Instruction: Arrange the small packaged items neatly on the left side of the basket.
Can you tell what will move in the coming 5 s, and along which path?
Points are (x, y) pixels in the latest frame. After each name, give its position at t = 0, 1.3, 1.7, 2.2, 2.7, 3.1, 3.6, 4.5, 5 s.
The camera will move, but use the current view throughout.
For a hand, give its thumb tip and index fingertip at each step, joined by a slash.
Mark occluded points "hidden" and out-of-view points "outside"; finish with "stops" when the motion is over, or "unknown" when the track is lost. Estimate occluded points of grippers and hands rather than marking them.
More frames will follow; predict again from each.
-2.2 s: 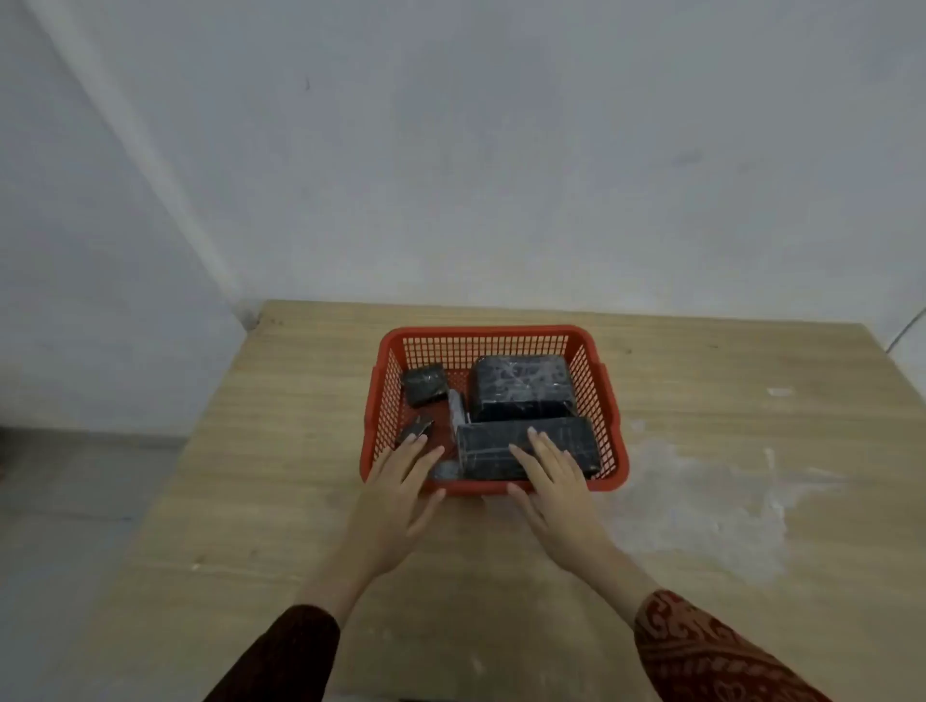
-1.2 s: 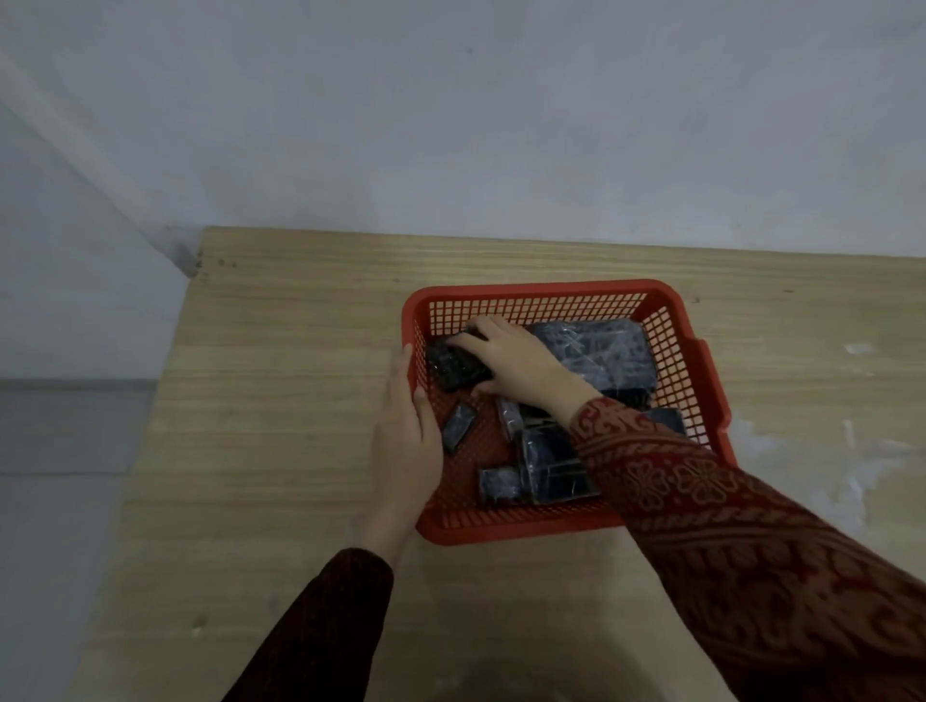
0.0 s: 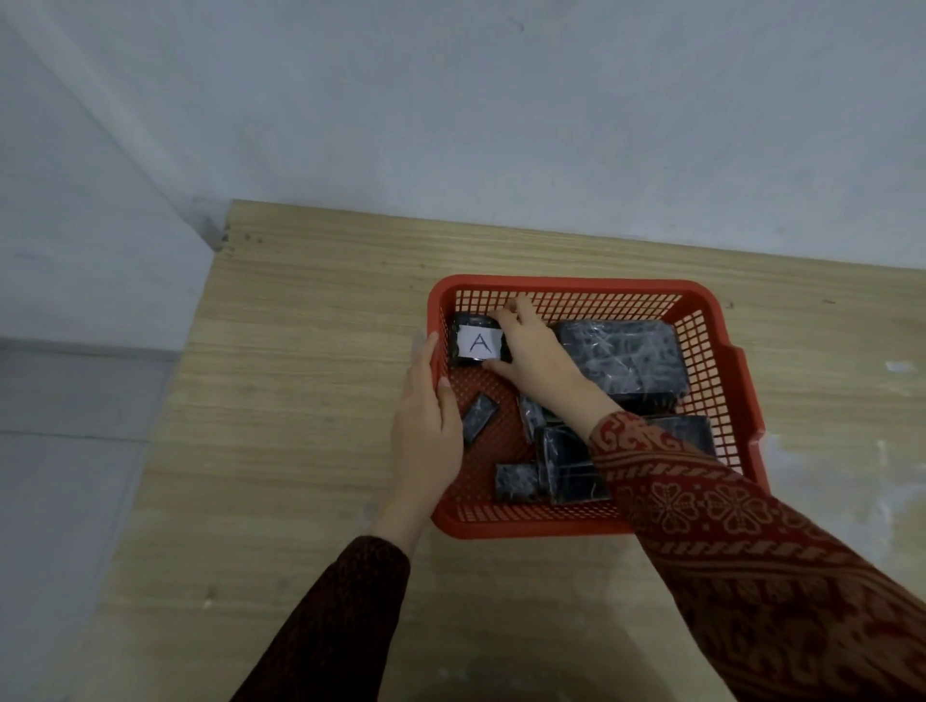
tiny black package: (479, 417) (479, 417) (479, 417) (479, 417) (471, 424) (488, 401) (477, 388) stops
short slim black package: (531, 417) (531, 417) (531, 417) (531, 417) hidden hidden hidden (526, 387) (483, 419)
large long flat black package: (615, 456) (739, 427) (775, 563) (781, 519) stops
left hand: (444, 377)/(430, 333) (574, 490)/(570, 455) (613, 533)/(593, 518) (598, 515)/(603, 503) (457, 425)/(431, 369) stops
right hand: (491, 367)/(495, 317) (728, 491)/(805, 428) (748, 561)/(797, 528) (694, 469)/(697, 438) (495, 425)/(464, 404) (496, 396)/(494, 378) (490, 390)/(487, 371) (535, 386)/(529, 386) (496, 412)/(503, 402)

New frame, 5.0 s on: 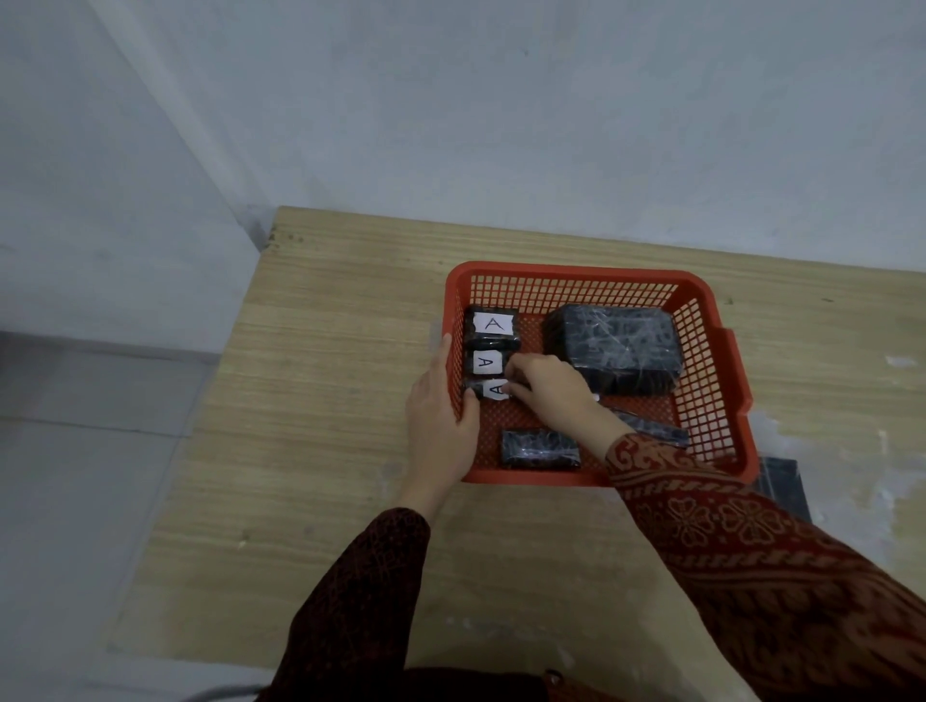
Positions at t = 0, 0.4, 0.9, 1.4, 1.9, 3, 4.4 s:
short slim black package: (492, 389) (493, 388) (513, 378) (516, 373) (503, 379) stops
small rectangular black package: (540, 449) (540, 449) (540, 449) (540, 449) (540, 449) (539, 449) (501, 413)
right hand: (505, 386)/(511, 378) (513, 399)/(513, 370) (512, 401)/(513, 363) (497, 385)/(522, 358) (502, 377)/(524, 376) (548, 455)/(537, 433) (503, 416)/(511, 386)

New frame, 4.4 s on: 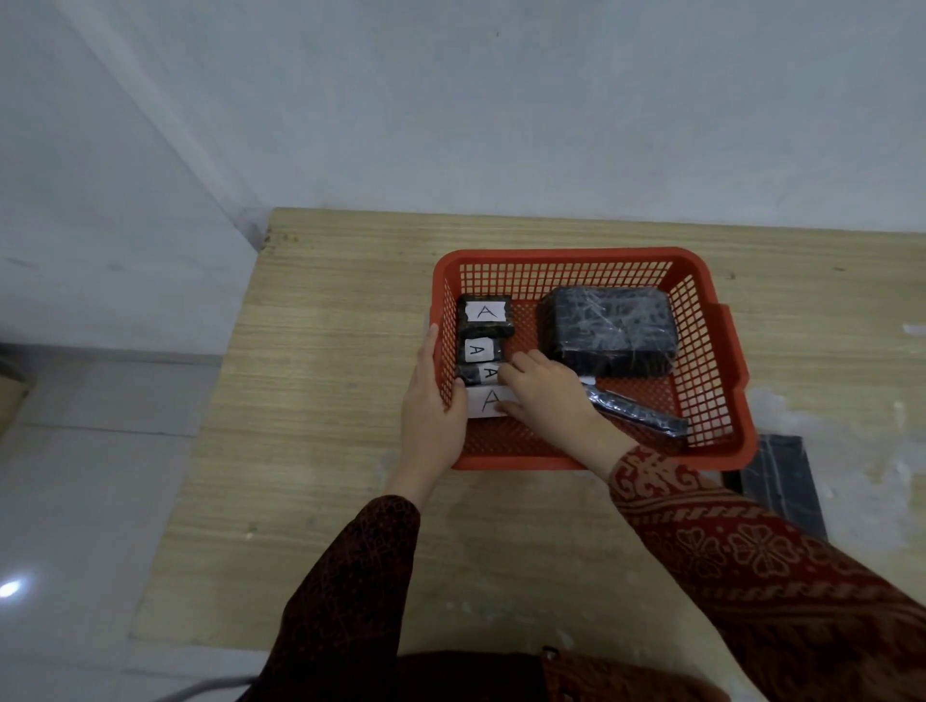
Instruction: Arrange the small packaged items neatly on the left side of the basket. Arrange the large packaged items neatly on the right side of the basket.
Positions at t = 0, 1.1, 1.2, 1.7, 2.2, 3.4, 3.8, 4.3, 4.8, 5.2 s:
long thin black package: (634, 411) (546, 432) (533, 448) (524, 441) (563, 453) stops
large long flat black package: (781, 485) (781, 485) (781, 485) (781, 485) (781, 485) (781, 485) (781, 485) (780, 520) outside (818, 369)
left hand: (457, 382)/(433, 326) (460, 383)/(435, 326) (460, 384)/(436, 326) (461, 383)/(436, 328) (568, 376)/(559, 336) (602, 358)/(564, 296) (594, 353)/(565, 300) (771, 474)/(823, 449) outside (804, 343)/(757, 295)
right hand: (496, 404)/(504, 374) (541, 427)/(537, 421) (529, 442)/(528, 439) (516, 432)/(527, 425) (634, 376)/(658, 338) (607, 347)/(651, 287) (612, 360)/(629, 321) (741, 581)/(781, 526) outside outside

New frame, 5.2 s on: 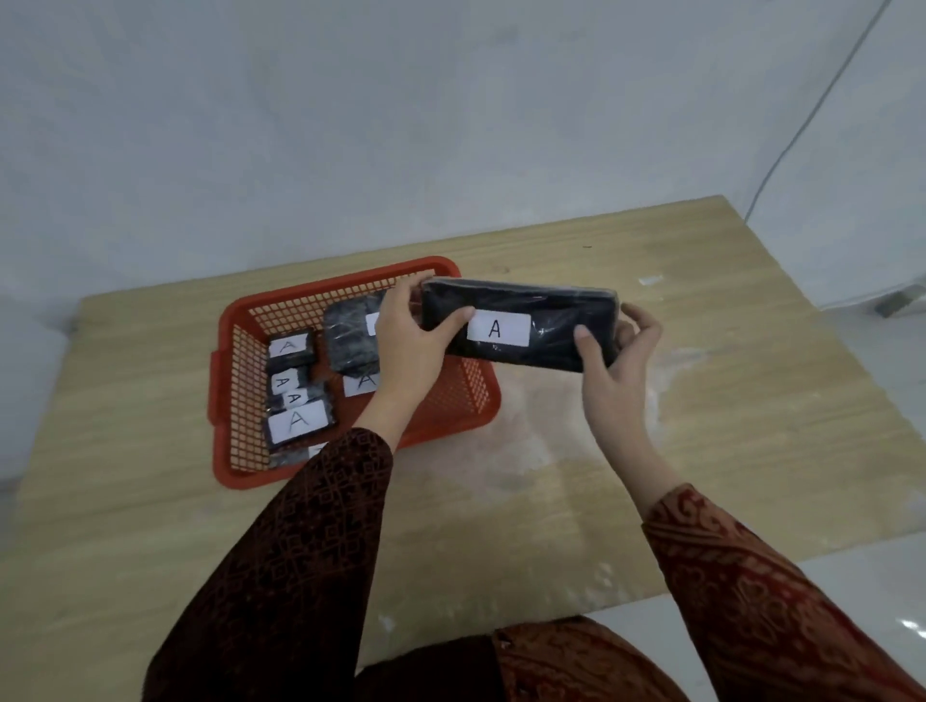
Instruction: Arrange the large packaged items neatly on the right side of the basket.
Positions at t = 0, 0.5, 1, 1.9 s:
large long flat black package: (518, 326) (395, 379) (410, 382) (404, 388)
left hand: (470, 307)/(435, 279) (350, 384)/(317, 370) (382, 413)/(340, 374) (377, 407)/(362, 399)
right hand: (588, 329)/(607, 316) (440, 386)/(451, 338) (428, 395)/(442, 362) (396, 416)/(438, 388)

